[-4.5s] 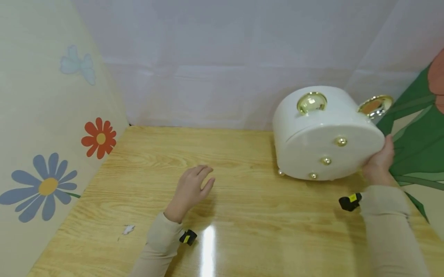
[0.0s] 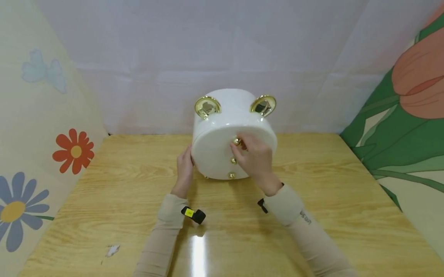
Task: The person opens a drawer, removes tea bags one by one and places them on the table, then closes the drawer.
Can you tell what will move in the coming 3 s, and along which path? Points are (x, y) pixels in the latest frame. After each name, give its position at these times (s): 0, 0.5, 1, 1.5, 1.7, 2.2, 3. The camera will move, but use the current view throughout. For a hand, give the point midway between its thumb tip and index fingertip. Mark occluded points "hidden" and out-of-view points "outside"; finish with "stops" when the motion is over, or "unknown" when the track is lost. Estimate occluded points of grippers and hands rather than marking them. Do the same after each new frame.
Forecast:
white arched drawer with gold knob: (236, 140) (236, 142) (237, 147) (239, 152) (240, 154) (241, 160) hidden
right hand: (243, 141) (244, 144) (246, 150) (248, 156) (249, 158) (251, 163) unknown

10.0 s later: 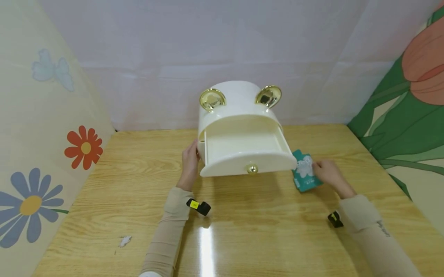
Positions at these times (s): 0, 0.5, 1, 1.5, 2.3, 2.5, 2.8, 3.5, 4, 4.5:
right hand: (325, 168) (325, 172) (325, 175) (325, 172) (324, 155) (324, 152) (321, 158) (292, 175) (274, 175) (265, 172)

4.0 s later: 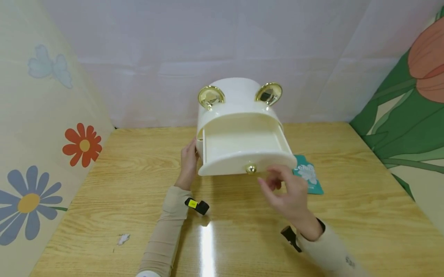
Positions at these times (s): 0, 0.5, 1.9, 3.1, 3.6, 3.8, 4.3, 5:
white arched drawer with gold knob: (250, 164) (249, 164) (249, 159) (244, 142) (242, 137) (241, 135) stops
right hand: (273, 175) (264, 172) (259, 164) (253, 144) (251, 138) (251, 135) (249, 133) (249, 131)

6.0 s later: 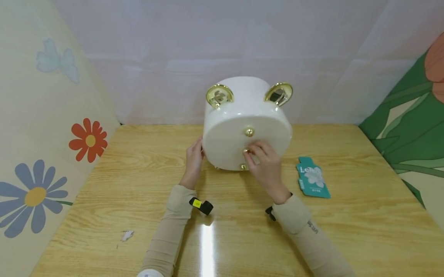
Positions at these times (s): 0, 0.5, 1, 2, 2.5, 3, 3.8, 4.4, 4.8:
white rectangular drawer with gold knob: (246, 151) (245, 151) (245, 152) (247, 156) (247, 158) (248, 162) (249, 165) (249, 168) (250, 170)
right hand: (257, 150) (253, 152) (254, 152) (256, 158) (257, 161) (257, 164) (257, 167) (257, 170) (258, 172)

